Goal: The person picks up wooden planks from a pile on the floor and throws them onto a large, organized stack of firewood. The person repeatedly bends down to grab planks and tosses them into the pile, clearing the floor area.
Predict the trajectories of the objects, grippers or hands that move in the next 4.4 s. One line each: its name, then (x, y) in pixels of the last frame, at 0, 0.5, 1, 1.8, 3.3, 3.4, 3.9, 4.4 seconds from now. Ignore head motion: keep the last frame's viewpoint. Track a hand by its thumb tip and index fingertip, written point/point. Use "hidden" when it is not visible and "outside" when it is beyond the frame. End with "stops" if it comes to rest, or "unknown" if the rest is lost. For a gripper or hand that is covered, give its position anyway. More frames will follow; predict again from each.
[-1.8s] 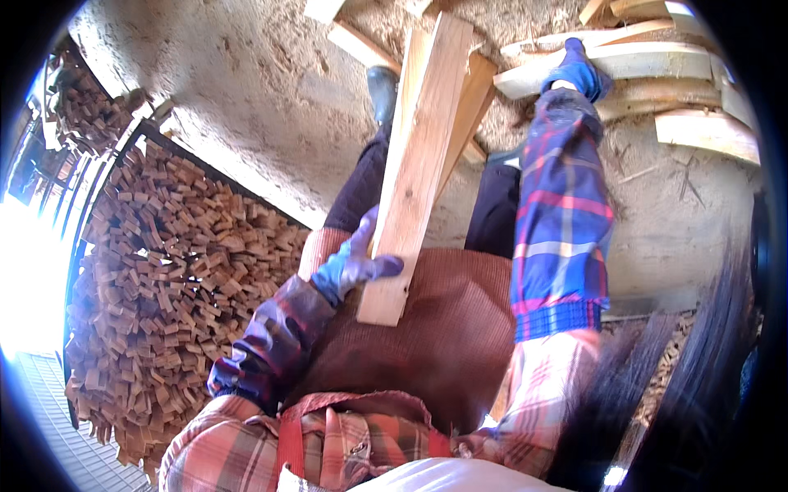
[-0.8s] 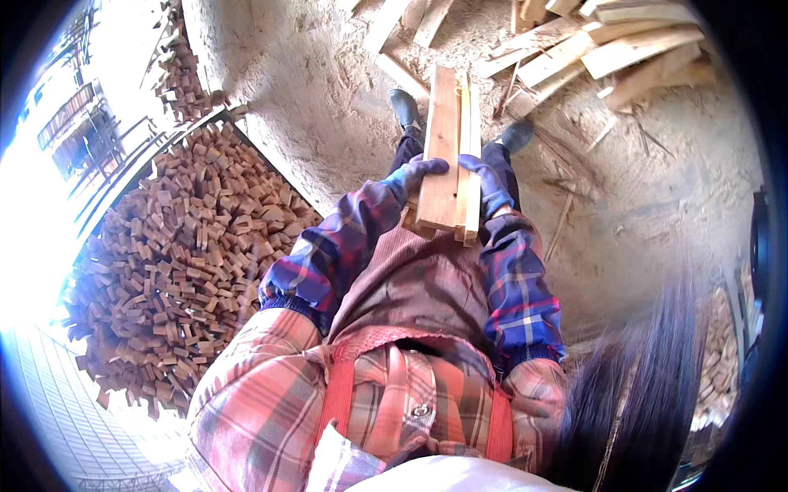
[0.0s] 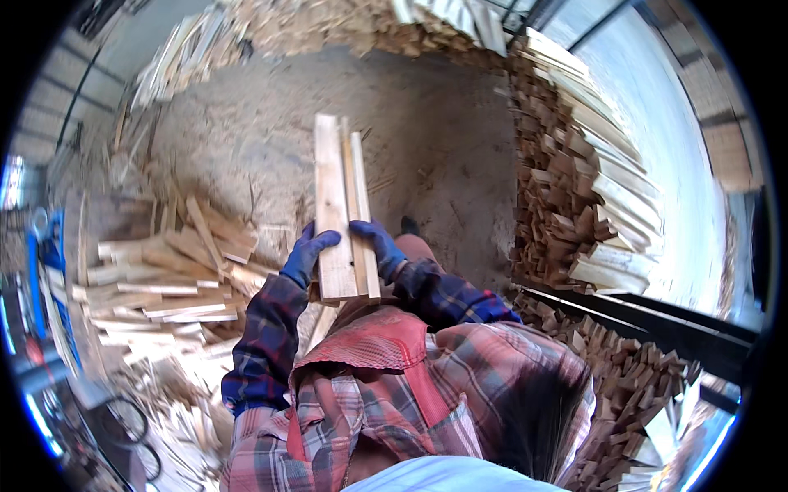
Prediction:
bundle of wooden planks: (335, 207) (578, 54) (595, 37) hidden hidden hidden hidden hidden
narrow pale wooden plank: (364, 215) (591, 80) (593, 45) hidden hidden hidden hidden hidden
left hand: (336, 236)/(331, 221) (575, 66)/(560, 40) (466, 67)/(456, 48) (368, 323)/(367, 324) (239, 273)/(245, 269) (237, 279)/(244, 276) (203, 262)/(207, 264) (184, 250)/(184, 253)
right hand: (355, 224)/(347, 218) (586, 80)/(568, 63) (457, 91)/(451, 95) (317, 167)/(325, 173) (194, 247)/(207, 244) (199, 251)/(218, 249) (207, 242)/(215, 244) (196, 229)/(203, 235)

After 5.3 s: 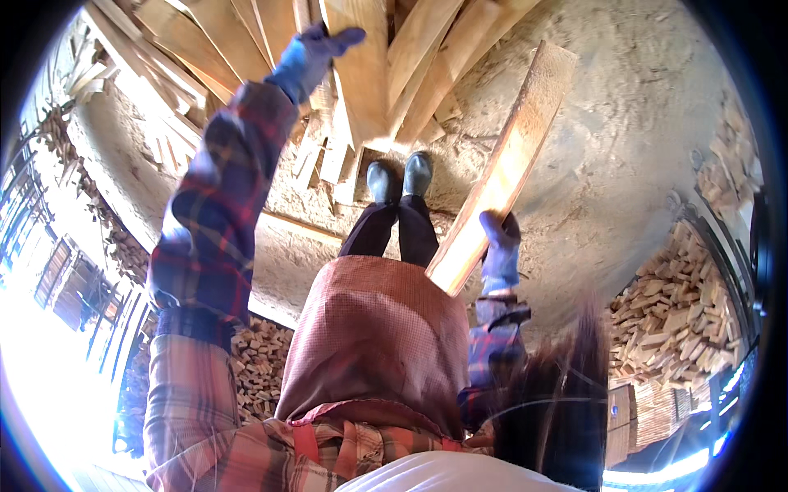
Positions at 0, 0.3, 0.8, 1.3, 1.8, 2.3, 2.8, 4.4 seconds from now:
bark-edged wooden plank: (507, 166) (556, 179) (754, 277) hidden hidden hidden hidden hidden
tan wooden plank: (361, 68) (443, 134) (748, 277) hidden hidden hidden hidden hidden
wide pale wooden plank: hidden hidden hidden (420, 71) (424, 62) (427, 96) (510, 153) hidden
left hand: (360, 40)/(357, 36) (408, 143)/(440, 136) unknown
right hand: (486, 216)/(487, 208) (480, 289)/(494, 248) (734, 266)/(728, 244) (526, 192)/(518, 190) (441, 102)/(435, 103) (436, 128)/(442, 115) (512, 189)/(503, 172) (551, 364)/(541, 348)

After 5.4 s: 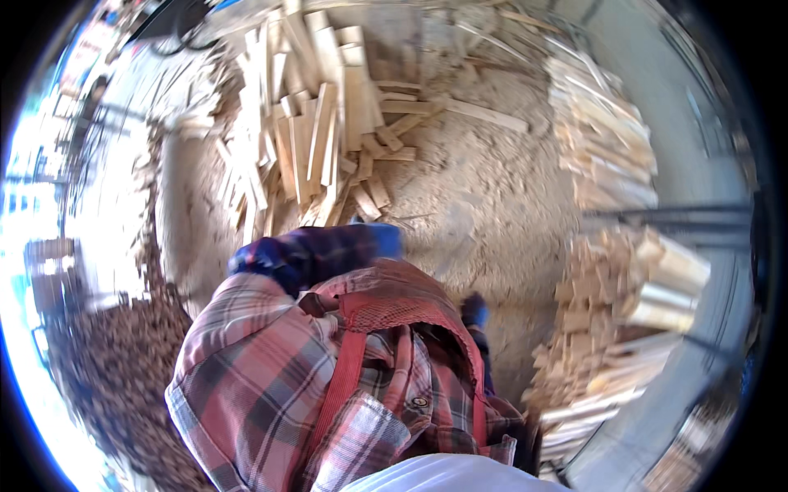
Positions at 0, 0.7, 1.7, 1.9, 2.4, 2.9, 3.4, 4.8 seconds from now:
knotted pale wooden plank: (486, 114) (486, 114) (486, 114) (481, 121) (489, 102) (563, 96) hidden hidden
flat light wooden plank: (412, 119) (412, 119) (412, 119) (417, 128) (434, 111) (442, 87) (487, 79) hidden
left hand: (398, 258)/(396, 249) (314, 195)/(315, 201) (407, 139)/(395, 129) (408, 142)/(400, 127) (416, 131)/(408, 118) (443, 110)/(439, 106) (477, 82)/(486, 93) (405, 223)/(401, 228)
right hand: (469, 299)/(471, 298) (419, 171)/(421, 178) (483, 135)/(490, 129) (490, 132)/(489, 118) (506, 103)/(496, 111) (576, 92)/(575, 101) (490, 86)/(478, 92) (562, 247)/(559, 244)

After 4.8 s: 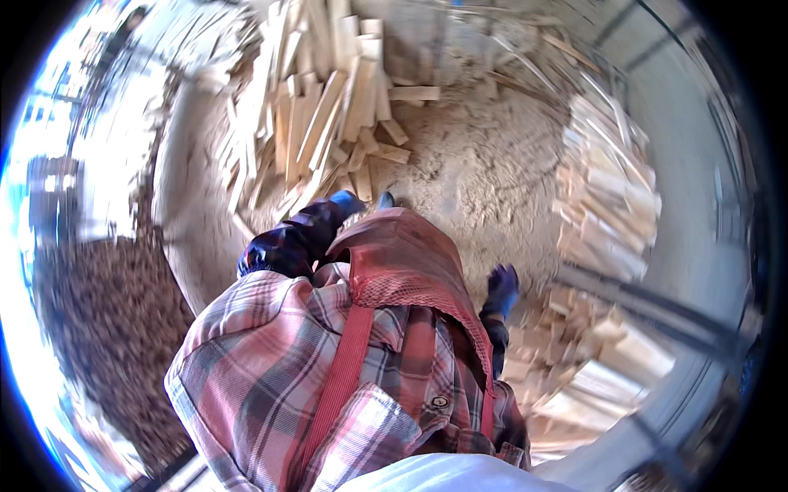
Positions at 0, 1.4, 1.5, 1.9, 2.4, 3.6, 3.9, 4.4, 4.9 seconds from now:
long pale wooden plank: hidden (282, 125) (278, 125) (301, 145) (304, 155) (325, 199) (318, 194) (327, 200) (329, 202)
pale wooden plank: hidden (259, 136) (259, 136) (259, 136) (267, 152) (298, 197) (295, 195) (300, 193) (303, 196)
light wooden plank: hidden hidden hidden (276, 114) (276, 114) (276, 114) (275, 131) (336, 193) (345, 193)
light wooden plank: hidden hidden hidden hidden (266, 113) (266, 113) (266, 113) (266, 113) (269, 144)
left hand: (359, 211)/(354, 215) (353, 173)/(359, 173) (340, 152)/(347, 150) (291, 140)/(306, 134) (297, 149)/(308, 142) (315, 197)/(330, 185) (316, 187)/(327, 183) (324, 199)/(341, 183) (329, 200)/(343, 183)
right hand: (506, 272)/(506, 267) (310, 84)/(299, 75) (306, 82)/(294, 72) (294, 127)/(301, 118) (299, 125)/(297, 121) (308, 166)/(303, 158) (279, 100)/(264, 113) (302, 185)/(297, 175) (255, 128)/(249, 132)

